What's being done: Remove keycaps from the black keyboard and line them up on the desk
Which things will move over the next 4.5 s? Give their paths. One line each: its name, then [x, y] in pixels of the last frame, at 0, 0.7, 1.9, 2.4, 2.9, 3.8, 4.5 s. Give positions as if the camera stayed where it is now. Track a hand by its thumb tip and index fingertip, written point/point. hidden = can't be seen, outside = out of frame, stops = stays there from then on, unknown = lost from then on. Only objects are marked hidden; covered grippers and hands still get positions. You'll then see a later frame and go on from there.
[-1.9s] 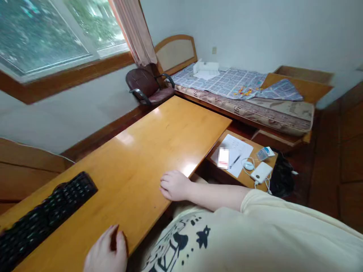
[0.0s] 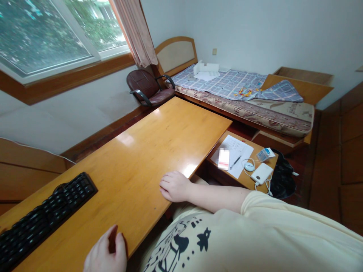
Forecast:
left hand: [120, 234]/[117, 229] [120, 234]/[118, 238] [118, 238]/[113, 228] [107, 215]/[110, 213] [115, 177]/[120, 175] [121, 172]/[107, 167] [121, 171]/[106, 169]
right hand: [161, 191]/[164, 188] [161, 191]/[164, 189] [162, 191]/[160, 192] [158, 182]/[158, 177] [126, 157]/[126, 154] [124, 168]/[126, 148] unknown

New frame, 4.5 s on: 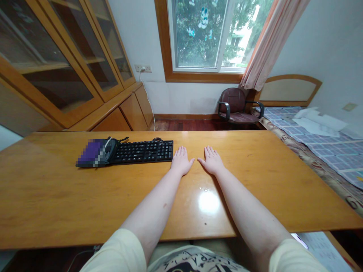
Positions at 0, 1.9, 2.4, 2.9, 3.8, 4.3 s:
black keyboard: [130, 153] [130, 153] [132, 152] [154, 151] [192, 149] [195, 149]
small purple cloth: [91, 152] [91, 152] [93, 149] [118, 147] [160, 144] [160, 145]
black zippered pouch: [108, 151] [108, 151] [108, 151] [129, 150] [171, 147] [170, 147]
cream toothbrush: [103, 150] [103, 150] [104, 150] [129, 148] [169, 146] [170, 146]
left hand: [194, 158]/[185, 148] [83, 159]/[71, 157] [87, 153]/[85, 155] unknown

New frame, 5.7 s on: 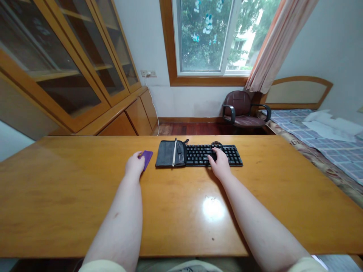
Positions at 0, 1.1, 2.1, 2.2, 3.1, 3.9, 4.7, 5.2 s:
black binder clip: [180, 153] [170, 147] [139, 155] [139, 156] [148, 150] [146, 153] stops
cream toothbrush: [174, 152] [174, 152] [174, 152] [174, 152] [174, 152] [192, 159] [204, 158] [204, 159]
left hand: [144, 157]/[143, 153] [171, 159]/[172, 158] [149, 165]/[147, 166] [150, 163]/[147, 166] [155, 155]/[156, 153] [178, 161]/[179, 160] [185, 169]/[189, 162] [176, 165]/[180, 164]
right hand: [209, 156]/[212, 149] [209, 156]/[210, 150] [209, 156]/[210, 150] [209, 156]/[210, 150] [209, 156]/[210, 150] [205, 160]/[202, 160] [201, 161]/[201, 164] [201, 162]/[201, 165]

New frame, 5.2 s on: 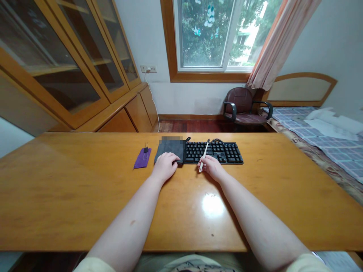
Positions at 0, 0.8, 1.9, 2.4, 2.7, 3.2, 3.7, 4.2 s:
black keyboard: [200, 153] [200, 153] [200, 153] [200, 153] [201, 152] [202, 153] [202, 153] [201, 162]
black zippered pouch: [171, 148] [171, 152] hidden [117, 160] stops
cream toothbrush: [204, 156] [204, 156] [203, 156] [203, 156] [202, 155] [197, 156] [208, 142] [224, 125]
left hand: [176, 162]/[180, 161] [159, 152]/[158, 152] unknown
right hand: [201, 159]/[201, 162] [200, 159]/[199, 162] [199, 160]/[200, 162] [199, 160]/[200, 163] [199, 160]/[198, 162] [197, 162]/[195, 164] [213, 147]/[207, 144] [224, 127]/[221, 121]

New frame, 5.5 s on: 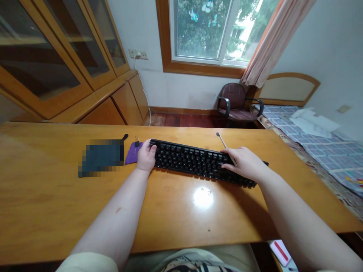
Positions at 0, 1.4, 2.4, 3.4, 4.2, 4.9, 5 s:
black keyboard: [203, 162] [192, 168] [197, 171] [182, 160] [195, 155] [206, 151] [206, 149]
cream toothbrush: [226, 149] [279, 125] [245, 133] [223, 197] [255, 173] [278, 157] [275, 157]
left hand: [157, 145]/[157, 142] [182, 175]/[194, 168] [185, 179]/[196, 172] [177, 162]/[185, 159] [172, 154]/[177, 145] [140, 138]/[149, 137] [141, 138]/[149, 136]
right hand: [224, 165]/[222, 154] [220, 156]/[233, 129] [205, 154]/[218, 128] [209, 232]/[204, 201] unknown

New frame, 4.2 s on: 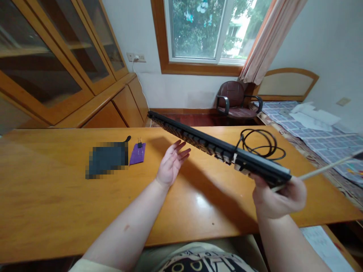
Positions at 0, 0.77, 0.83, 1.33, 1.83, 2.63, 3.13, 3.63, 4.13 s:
black keyboard: [195, 153] [206, 149] [206, 147] [198, 147] [199, 150] [198, 151] [199, 151] [205, 153] [206, 153]
cream toothbrush: [254, 167] [275, 151] [273, 151] [265, 148] [260, 147] [235, 149] [228, 145] [215, 152] [211, 146]
left hand: [174, 153]/[178, 144] [143, 139]/[151, 137] [144, 139]/[151, 137] [150, 140]/[158, 142] [153, 142]/[159, 145] [155, 142]/[160, 145] [155, 142]/[160, 145] [161, 144]/[166, 148] [162, 144]/[167, 147]

